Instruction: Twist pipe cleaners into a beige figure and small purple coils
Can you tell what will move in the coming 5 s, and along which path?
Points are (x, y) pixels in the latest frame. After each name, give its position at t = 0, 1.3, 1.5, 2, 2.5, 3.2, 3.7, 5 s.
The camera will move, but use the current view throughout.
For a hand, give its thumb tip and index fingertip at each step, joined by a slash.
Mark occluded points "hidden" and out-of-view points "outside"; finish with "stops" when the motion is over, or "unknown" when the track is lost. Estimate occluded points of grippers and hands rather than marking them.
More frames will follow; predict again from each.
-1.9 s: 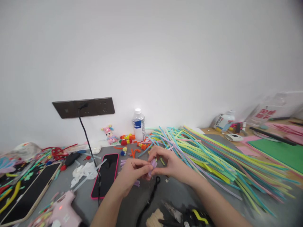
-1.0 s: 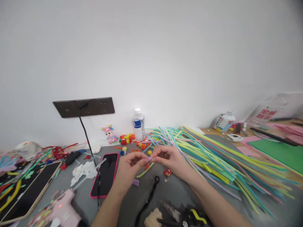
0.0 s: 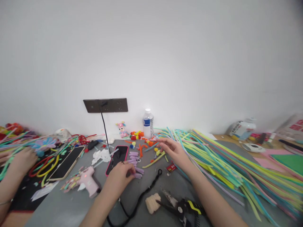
small purple pipe cleaner coil: (139, 170) (132, 174) (132, 174) (132, 174) (132, 174) (134, 174) (141, 155) (151, 152)
long purple pipe cleaner: hidden hidden hidden (195, 160) (215, 172) (172, 148) (185, 144) (186, 139)
left hand: (130, 176)/(135, 176) (130, 168)/(133, 162) (130, 168)/(134, 163) (129, 164)/(132, 161) (124, 162)/(127, 161) (129, 174)/(131, 174) (148, 153)/(146, 147) (149, 155)/(149, 157)
right hand: (159, 143)/(156, 142) (159, 145)/(155, 142) (158, 145)/(155, 142) (178, 136)/(181, 143) (201, 146)/(207, 153) (160, 146)/(163, 151) (160, 146)/(157, 147) (155, 149)/(157, 151)

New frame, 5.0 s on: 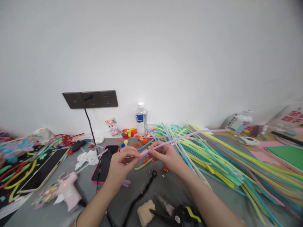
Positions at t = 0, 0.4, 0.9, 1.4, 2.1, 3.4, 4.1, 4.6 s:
small purple pipe cleaner coil: (143, 153) (143, 155) (131, 165) (125, 177) hidden hidden hidden hidden
long purple pipe cleaner: (184, 137) (201, 154) (207, 163) (209, 162) (194, 163) (189, 154) (186, 152) (171, 145)
left hand: (140, 157)/(140, 159) (141, 160)/(144, 162) (130, 162)/(130, 163) (121, 178)/(121, 178) (146, 160)/(141, 167) (145, 162)/(145, 161) (145, 165)/(146, 170) (149, 166)/(146, 163)
right hand: (148, 150)/(150, 151) (146, 153)/(152, 155) (151, 147)/(153, 149) (149, 148)/(152, 150) (145, 160)/(148, 164) (148, 157)/(145, 160) (149, 159)/(147, 165) (146, 165)/(148, 164)

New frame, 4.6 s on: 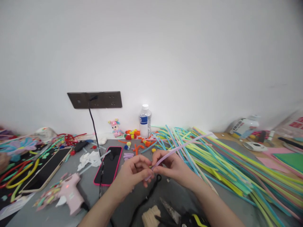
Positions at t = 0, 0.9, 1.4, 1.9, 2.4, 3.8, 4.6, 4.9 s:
long purple pipe cleaner: (178, 149) (185, 166) (187, 192) (186, 165) (182, 158) (185, 172) (177, 152) (161, 161)
left hand: (156, 171)/(151, 167) (149, 163)/(142, 166) (145, 156)/(142, 160) (144, 163)/(145, 163) (148, 162)/(145, 163) (150, 165)/(148, 168) (152, 166)/(146, 167) (154, 179)/(152, 180)
right hand: (153, 169)/(154, 168) (151, 161)/(150, 164) (147, 167)/(149, 168) (151, 160)/(151, 160) (151, 162)/(152, 163) (152, 164)/(155, 168) (155, 161)/(154, 164) (152, 175)/(154, 175)

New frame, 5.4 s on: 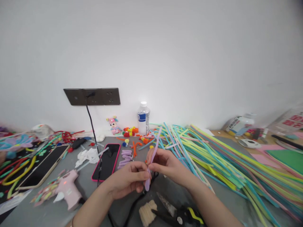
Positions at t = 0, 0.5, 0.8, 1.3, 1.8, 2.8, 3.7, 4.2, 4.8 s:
long purple pipe cleaner: (154, 154) (166, 158) (167, 160) (163, 168) (162, 154) (151, 156) (158, 163) (156, 158) (158, 155)
left hand: (151, 174)/(149, 176) (149, 165)/(145, 167) (148, 163)/(146, 165) (145, 155)/(142, 159) (146, 158)/(141, 158) (154, 168)/(153, 175) (147, 158)/(143, 160) (147, 158)/(143, 156) (150, 163)/(146, 165)
right hand: (147, 166)/(150, 167) (149, 160)/(153, 163) (148, 159)/(151, 166) (148, 164)/(141, 161) (146, 157)/(144, 158) (147, 163)/(151, 164) (147, 161)/(152, 168) (148, 157)/(146, 160) (151, 154)/(152, 160)

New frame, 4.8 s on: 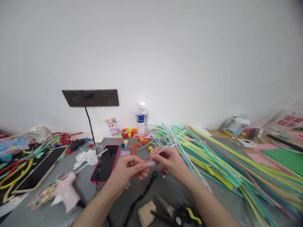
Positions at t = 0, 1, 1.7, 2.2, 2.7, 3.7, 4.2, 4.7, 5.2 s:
long purple pipe cleaner: (156, 156) (151, 167) (155, 154) (153, 157) (153, 153) (153, 152) (154, 157) (153, 159) (155, 164)
left hand: (149, 163)/(145, 166) (151, 178)/(150, 177) (146, 162)/(143, 156) (145, 157)/(143, 155) (151, 163)/(146, 165) (150, 162)/(150, 168) (148, 166)/(149, 170) (150, 165)/(150, 172) (151, 171)/(154, 176)
right hand: (149, 155)/(150, 161) (148, 171)/(149, 172) (149, 156)/(152, 157) (147, 158)/(149, 161) (151, 153)/(152, 156) (151, 150)/(152, 151) (148, 158)/(150, 161) (148, 161)/(149, 161) (153, 173)/(153, 163)

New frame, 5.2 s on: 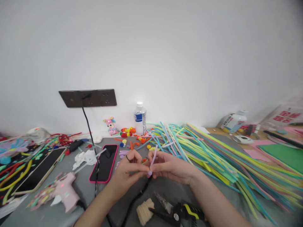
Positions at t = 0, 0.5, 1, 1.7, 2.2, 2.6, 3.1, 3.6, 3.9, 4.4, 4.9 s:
long purple pipe cleaner: (152, 163) (153, 156) (152, 154) (151, 154) (151, 152) (149, 153) (148, 155) (148, 156) (148, 155) (148, 157) (143, 158)
left hand: (149, 170)/(152, 174) (148, 169)/(148, 161) (142, 163)/(146, 164) (144, 161)/(144, 161) (146, 160)/(144, 161) (144, 158)/(142, 160) (145, 160)/(143, 164) (147, 167)/(141, 170) (147, 162)/(141, 166) (145, 161)/(143, 163) (140, 155)/(139, 156)
right hand: (150, 171)/(151, 162) (147, 163)/(152, 158) (144, 159)/(148, 160) (143, 158)/(148, 154) (146, 156)/(149, 153) (145, 157)/(146, 155) (145, 158)/(146, 157) (144, 161)/(149, 163) (144, 159)/(146, 158) (149, 157)/(148, 157) (141, 161)/(140, 164)

